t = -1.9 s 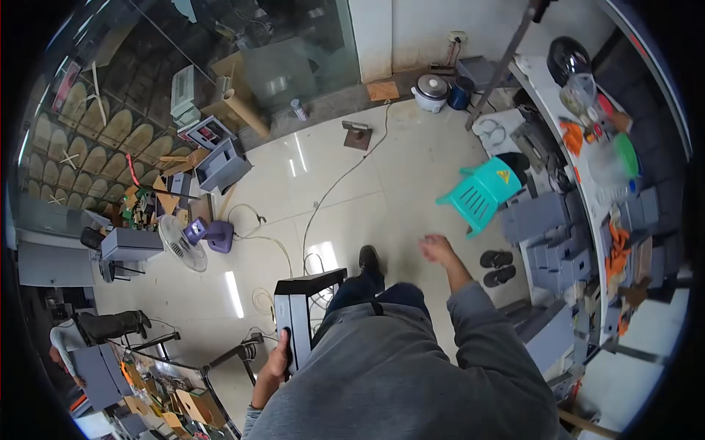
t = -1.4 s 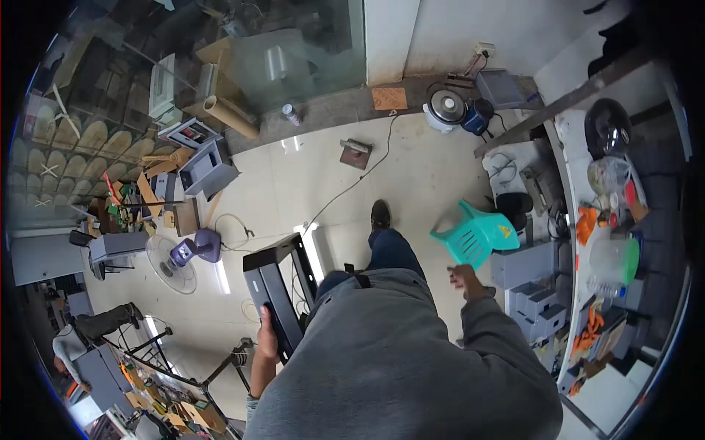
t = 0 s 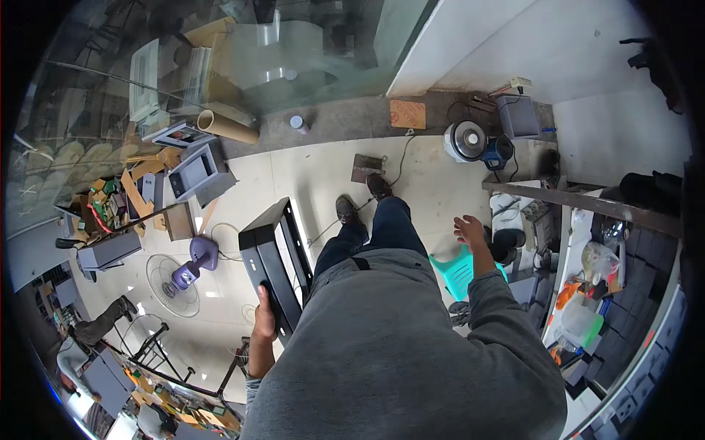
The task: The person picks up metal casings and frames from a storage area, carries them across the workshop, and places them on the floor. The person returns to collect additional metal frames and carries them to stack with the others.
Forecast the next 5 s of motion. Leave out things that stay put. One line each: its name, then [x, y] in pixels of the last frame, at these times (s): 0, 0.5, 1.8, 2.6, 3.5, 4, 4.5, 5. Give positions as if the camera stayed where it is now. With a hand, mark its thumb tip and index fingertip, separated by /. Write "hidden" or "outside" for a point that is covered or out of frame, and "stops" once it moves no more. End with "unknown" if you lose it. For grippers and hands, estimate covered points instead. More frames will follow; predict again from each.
black metal frames: [277, 262] [272, 254] [323, 165] [221, 194] [210, 224] [222, 219] [223, 213] [218, 202]
brown cardboard tube: [228, 126] [228, 126] [228, 126] [228, 126] [222, 128] [249, 142] [374, 112] [390, 98]
left hand: [259, 286]/[280, 288] [252, 278]/[272, 279] [324, 148]/[315, 173] [203, 188]/[223, 210] [202, 244]/[216, 253] [203, 253]/[221, 258] [201, 238]/[217, 247] [193, 227]/[208, 237]
right hand: [454, 219]/[462, 217] [442, 218]/[449, 216] [453, 202]/[457, 202] [329, 29]/[358, 5] [204, 125]/[198, 116] [233, 126]/[233, 124] [358, 96]/[362, 98] [376, 82]/[379, 81]

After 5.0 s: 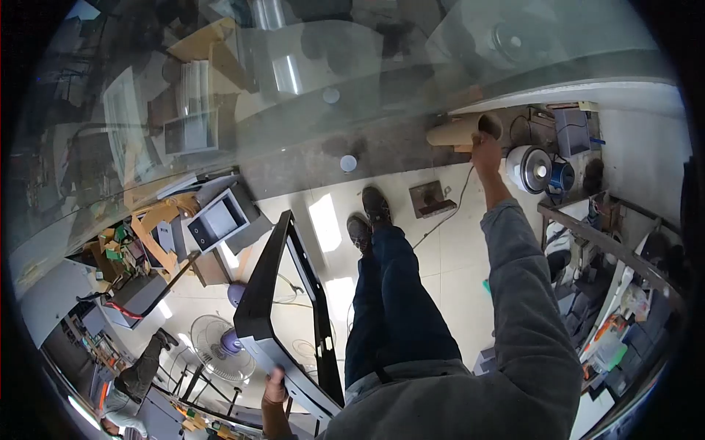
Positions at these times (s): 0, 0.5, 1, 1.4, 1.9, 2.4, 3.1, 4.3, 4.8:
black metal frames: [286, 321] [286, 300] [286, 277] [311, 277] [380, 256] [396, 206] [391, 168] hidden [375, 164]
small gray can: [348, 164] [348, 164] [348, 158] [395, 183] [476, 258] [471, 286] [472, 270] [485, 312] [501, 323]
left hand: [273, 370]/[287, 363] [270, 356]/[287, 351] [285, 344]/[286, 349] [307, 329]/[297, 322] [379, 297]/[352, 301] [425, 222]/[378, 234] [407, 206]/[404, 165] unknown
right hand: [476, 137]/[477, 133] [437, 154]/[458, 133] [342, 172]/[341, 152] [401, 194]/[407, 176] [477, 274]/[494, 262] [474, 302]/[490, 294] [477, 286]/[494, 276] [482, 331]/[501, 324] [501, 339]/[519, 335]

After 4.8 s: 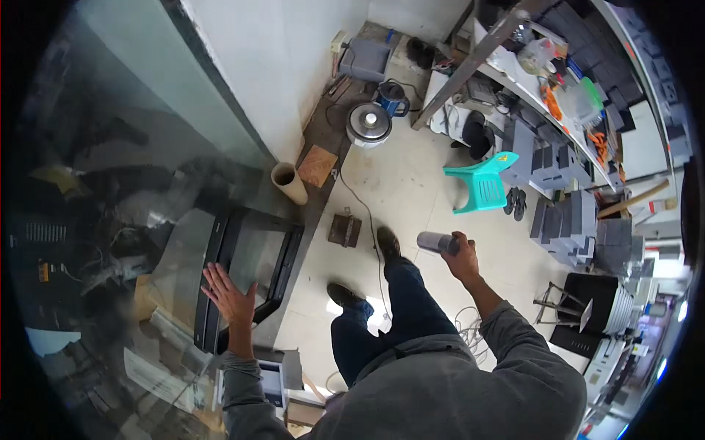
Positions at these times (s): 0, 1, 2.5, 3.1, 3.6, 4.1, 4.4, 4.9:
black metal frames: [247, 277] [263, 238] stops
small gray can: [437, 243] [313, 188] [324, 198] stops
left hand: [254, 287]/[217, 265] [374, 301]/[354, 324] unknown
right hand: [445, 254]/[455, 233] [318, 191]/[310, 184] unknown

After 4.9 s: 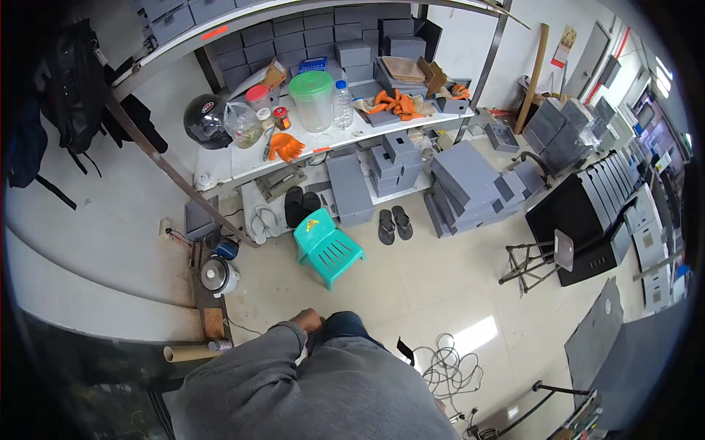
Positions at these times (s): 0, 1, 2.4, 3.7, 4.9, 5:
left hand: [316, 328]/[319, 326] [481, 249]/[480, 253] [603, 286]/[601, 287] [635, 251]/[634, 253] [652, 264]/[650, 265] [656, 268]/[655, 270]
right hand: [428, 398]/[426, 400] [453, 387]/[447, 391] [591, 353]/[588, 354] [640, 306]/[639, 306] [652, 301]/[651, 301] [655, 298]/[654, 298]

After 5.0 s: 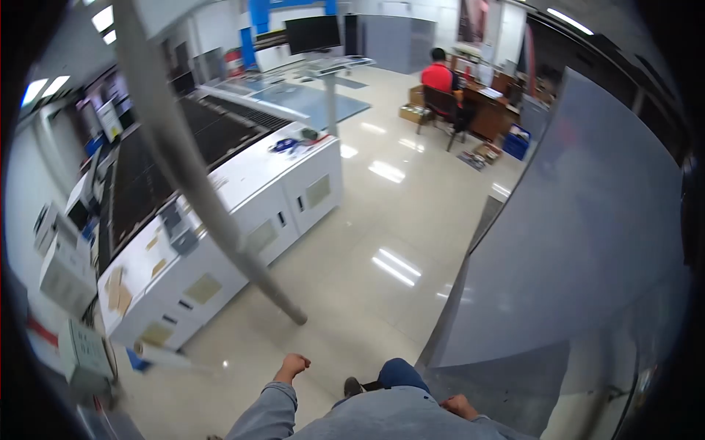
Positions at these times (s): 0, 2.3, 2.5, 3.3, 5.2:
left hand: [305, 365]/[310, 366] [417, 39]/[419, 37] [408, 45]/[411, 46] [372, 102]/[368, 105] [348, 68]/[350, 69]
right hand: [439, 404]/[439, 406] [445, 131]/[443, 132] [438, 129]/[436, 130] [411, 94]/[410, 95] [378, 67]/[378, 69]

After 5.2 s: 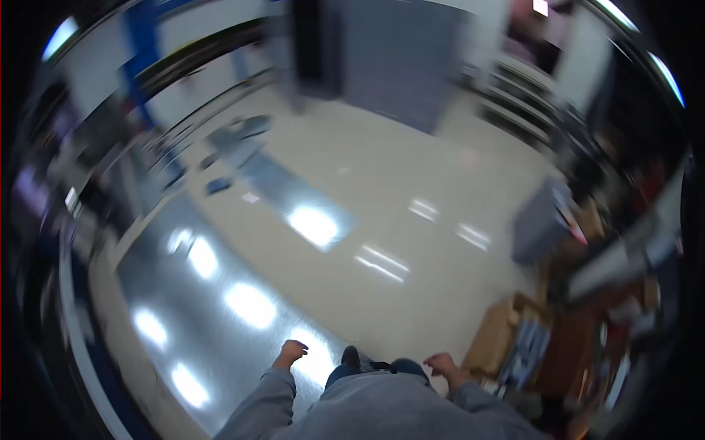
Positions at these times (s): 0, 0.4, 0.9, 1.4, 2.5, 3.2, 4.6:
left hand: [303, 354]/[310, 349] [340, 298]/[348, 299] [342, 250]/[344, 254] [371, 181]/[372, 185] [437, 115]/[437, 118] [482, 93]/[483, 95] [512, 82]/[510, 83]
right hand: [427, 368]/[425, 364] [433, 364]/[436, 365] [454, 232]/[459, 235] [464, 189]/[465, 193] [495, 124]/[492, 124] [508, 125]/[506, 127] [539, 90]/[540, 93]

